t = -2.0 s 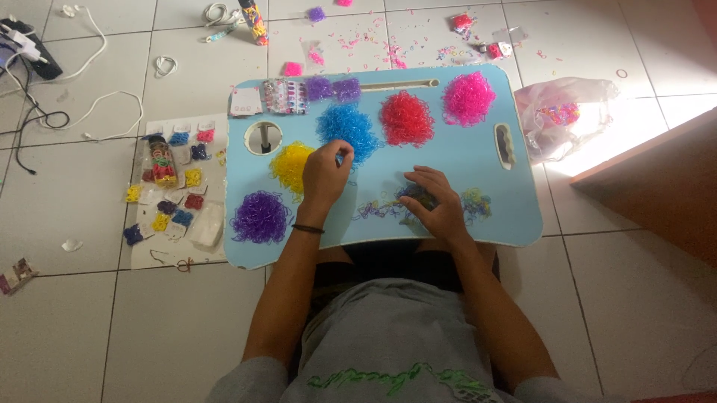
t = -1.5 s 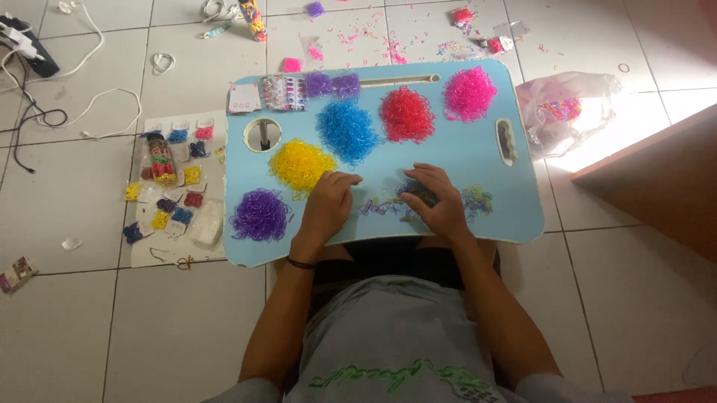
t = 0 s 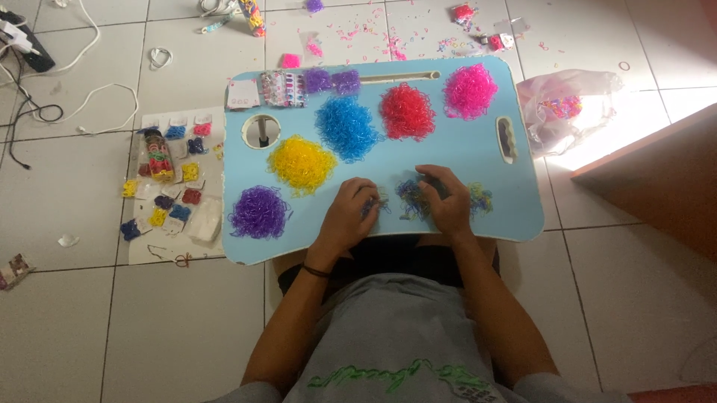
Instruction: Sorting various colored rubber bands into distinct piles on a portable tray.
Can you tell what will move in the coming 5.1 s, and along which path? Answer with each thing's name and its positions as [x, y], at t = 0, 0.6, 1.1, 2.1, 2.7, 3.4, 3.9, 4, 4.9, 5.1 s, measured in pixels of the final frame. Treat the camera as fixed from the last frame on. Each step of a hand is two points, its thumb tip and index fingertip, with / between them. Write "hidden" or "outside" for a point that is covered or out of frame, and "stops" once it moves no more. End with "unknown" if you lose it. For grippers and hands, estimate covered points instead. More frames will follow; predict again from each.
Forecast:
left hand: [378, 204]/[376, 201] [382, 199]/[381, 199] [382, 199]/[382, 199] [383, 195]/[381, 197] [379, 188]/[377, 188] [385, 196]/[387, 188] [381, 192]/[383, 190] [383, 193]/[383, 191] [388, 198]/[385, 196] [394, 199]/[390, 193]
right hand: [422, 181]/[418, 169] [386, 209]/[389, 199] [391, 203]/[393, 200] [399, 194]/[400, 195] [399, 193]/[398, 193] [395, 199]/[396, 198] [398, 196]/[398, 194] [396, 200]/[396, 198] [405, 197]/[405, 193] [404, 197]/[402, 194]

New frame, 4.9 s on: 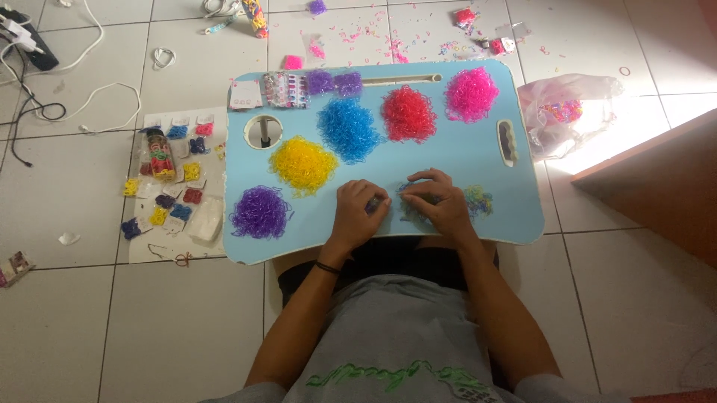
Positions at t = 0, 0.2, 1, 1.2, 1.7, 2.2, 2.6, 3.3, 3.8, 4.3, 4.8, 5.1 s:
clump of mixed-color rubber bands: [412, 201] [412, 202] [415, 201] [415, 200] [412, 203] [412, 203] [413, 201] [415, 200] [415, 200] [419, 200] [398, 200] [393, 200]
left hand: [390, 199]/[386, 197] [395, 200]/[392, 195] [384, 200]/[385, 197] [386, 204]/[386, 202] [388, 199]/[387, 200] [388, 197]/[386, 198] [393, 204]/[390, 195] [370, 170]/[368, 166] [367, 168]/[367, 158] [416, 202]/[413, 189] [384, 208]/[383, 197] [380, 202]/[377, 193]
right hand: [406, 199]/[406, 195] [405, 199]/[403, 195] [406, 197]/[407, 194] [405, 197]/[408, 194] [394, 211]/[395, 206] [394, 210]/[393, 205] [400, 204]/[398, 200] [410, 197]/[409, 190] [440, 180]/[427, 177] [436, 181]/[427, 175] [395, 203]/[397, 192] [392, 206]/[396, 201]

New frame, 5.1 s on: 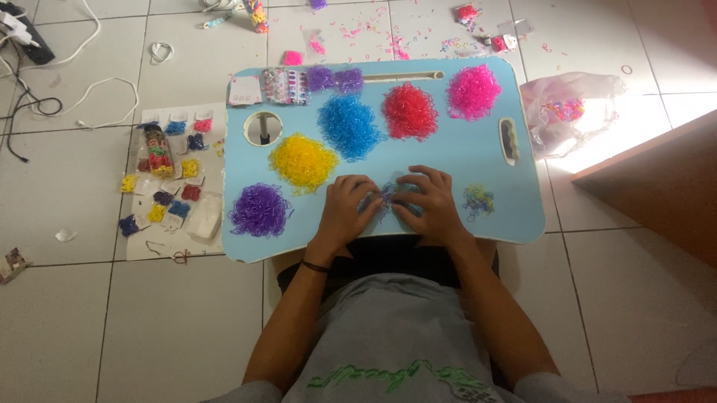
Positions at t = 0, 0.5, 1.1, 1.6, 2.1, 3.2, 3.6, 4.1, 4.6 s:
left hand: [382, 200]/[378, 192] [382, 193]/[383, 187] [385, 194]/[385, 193] [388, 195]/[387, 192] [387, 198]/[388, 186] [387, 199]/[388, 182] [383, 197]/[386, 183] [381, 191]/[386, 176] [387, 189]/[389, 183]
right hand: [394, 205]/[397, 200] [395, 197]/[396, 183] [401, 194]/[400, 193] [401, 194]/[400, 194] [402, 192]/[402, 192] [401, 194]/[401, 194] [403, 191]/[404, 193] stops

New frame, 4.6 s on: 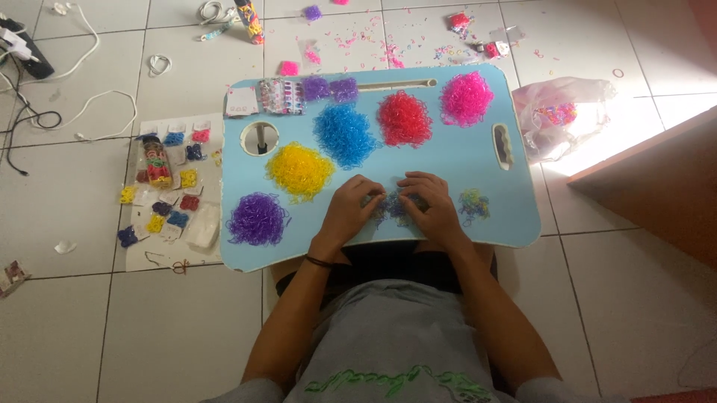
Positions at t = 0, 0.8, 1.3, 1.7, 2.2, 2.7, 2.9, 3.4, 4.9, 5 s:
left hand: [381, 196]/[384, 190] [381, 195]/[382, 182] [379, 189]/[382, 183] [377, 195]/[379, 199] [402, 198]/[403, 187] [367, 164]/[367, 162] [350, 144]/[345, 132] [349, 197]/[350, 190] [392, 201]/[388, 190] [389, 200]/[386, 192]
right hand: [399, 196]/[401, 197] [402, 196]/[403, 195] [403, 196]/[403, 196] [403, 195]/[403, 195] [405, 193]/[405, 194] [410, 192]/[408, 189] stops

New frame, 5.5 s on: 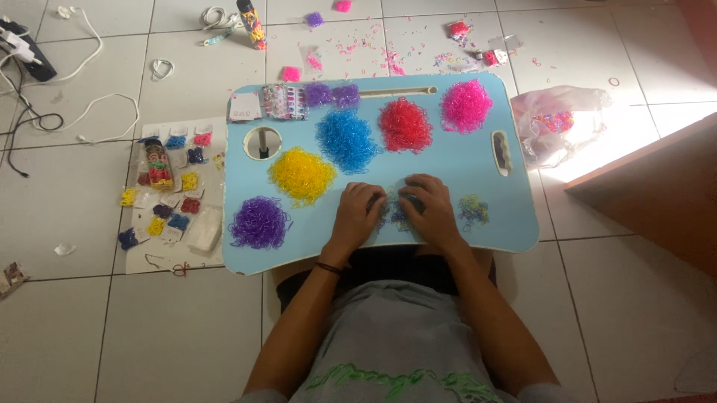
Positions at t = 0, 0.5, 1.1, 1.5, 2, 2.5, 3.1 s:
left hand: [383, 197]/[384, 196] [378, 200]/[380, 198] [382, 200]/[380, 200] [388, 203]/[388, 201] [392, 207]/[389, 198] [390, 204]/[390, 202] [397, 211]/[390, 198]

